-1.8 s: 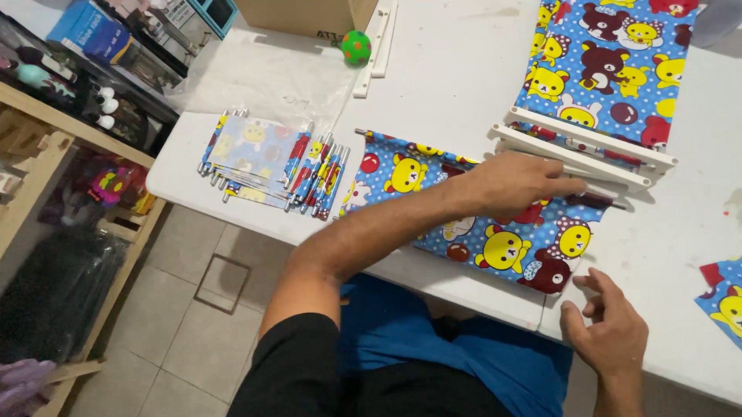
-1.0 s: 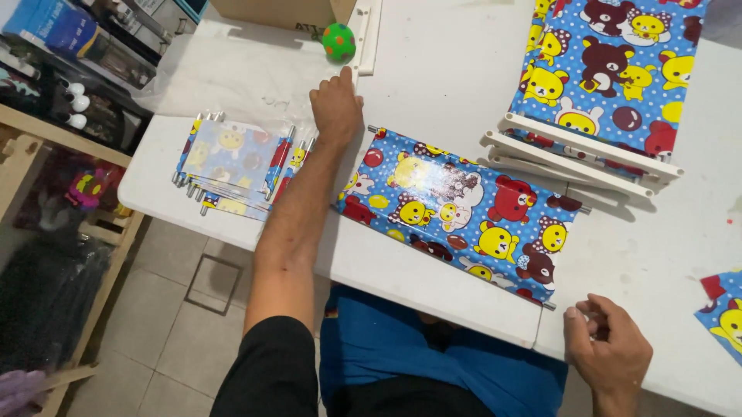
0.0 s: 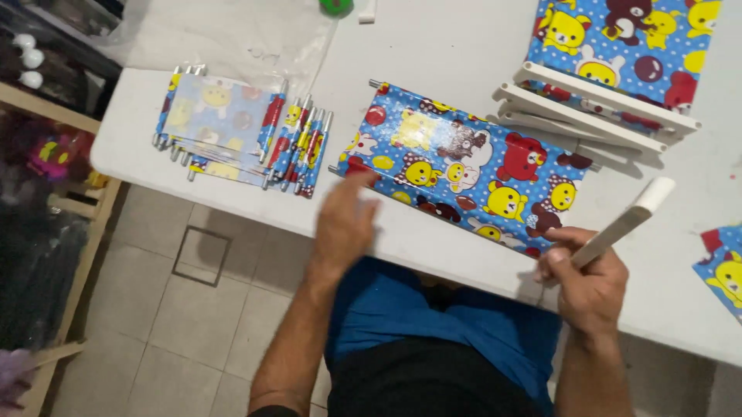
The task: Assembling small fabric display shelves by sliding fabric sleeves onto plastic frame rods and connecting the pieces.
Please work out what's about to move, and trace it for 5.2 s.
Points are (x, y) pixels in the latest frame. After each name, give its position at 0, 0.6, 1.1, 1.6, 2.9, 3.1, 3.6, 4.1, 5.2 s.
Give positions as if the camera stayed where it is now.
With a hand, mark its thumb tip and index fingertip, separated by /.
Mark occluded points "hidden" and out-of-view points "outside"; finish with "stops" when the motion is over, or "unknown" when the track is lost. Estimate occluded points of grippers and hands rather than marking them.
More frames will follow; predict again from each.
blue bear-print fabric panel with metal rods: (461, 166) (451, 195) (443, 204) (442, 212) (439, 212) (440, 211) (440, 208) (441, 208) (439, 188)
white plastic frame bar: (614, 229) (585, 245) (663, 256) (645, 280) (604, 256) (601, 257) (626, 264) (621, 269) (607, 223)
left hand: (378, 206)/(375, 179) (351, 208)/(339, 191) (549, 179)/(550, 162) (580, 187)/(572, 181) (579, 189)/(571, 182) (582, 190)/(579, 183) (561, 182)/(557, 175) (559, 178)/(548, 184) (550, 298)/(559, 282)
right hand: (554, 252)/(553, 234) (562, 277)/(571, 255) (653, 274)/(625, 256) (646, 250)/(653, 222) (595, 210)/(610, 182) (602, 198)/(623, 175) (631, 198)/(640, 183) (642, 197)/(641, 191) (564, 310)/(593, 257)

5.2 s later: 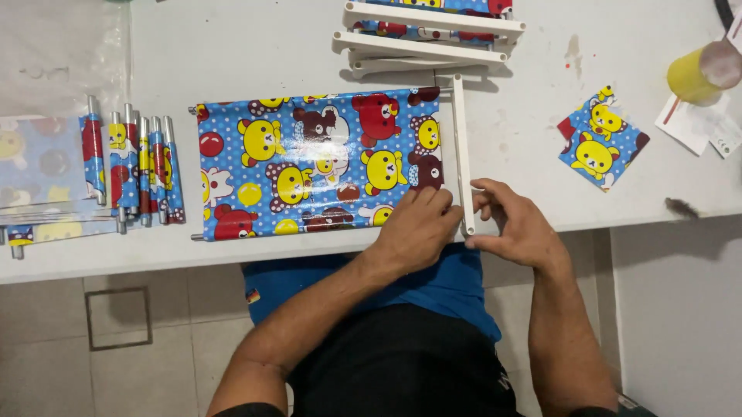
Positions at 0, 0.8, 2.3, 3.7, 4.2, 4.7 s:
blue bear-print fabric panel with metal rods: (320, 164) (312, 168) (311, 181) (470, 67) (395, 168) (391, 158)
white plastic frame bar: (463, 154) (451, 146) (471, 166) (380, 176) (261, 197) (250, 178)
left hand: (451, 235)/(452, 218) (457, 209)/(451, 211) (361, 251)/(375, 237) (318, 167)/(321, 152) (283, 107)/(285, 105) (216, 44)/(186, 1)
right hand: (464, 241)/(473, 183) (462, 227)/(467, 192) (448, 254)/(458, 208) (482, 147)/(495, 124) (393, 253)/(377, 240) (554, 173)/(560, 172)

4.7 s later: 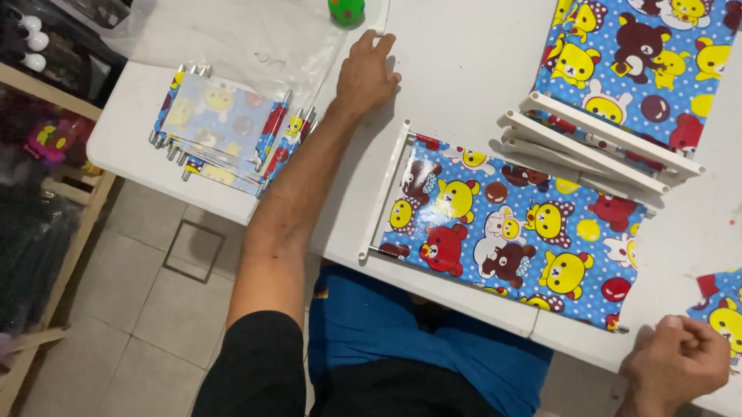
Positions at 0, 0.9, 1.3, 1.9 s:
blue bear-print fabric panel with metal rods: (512, 229) (512, 229) (512, 229) (480, 240)
white plastic frame bar: (380, 15) (453, 100) (527, 334) (699, 351)
left hand: (396, 78)/(392, 40) (346, 146)/(362, 129) (475, 283)/(492, 285) (573, 221)/(579, 206)
right hand: (675, 319)/(682, 321) (682, 323)/(687, 325) (547, 379)/(536, 321) (698, 366)/(723, 332)

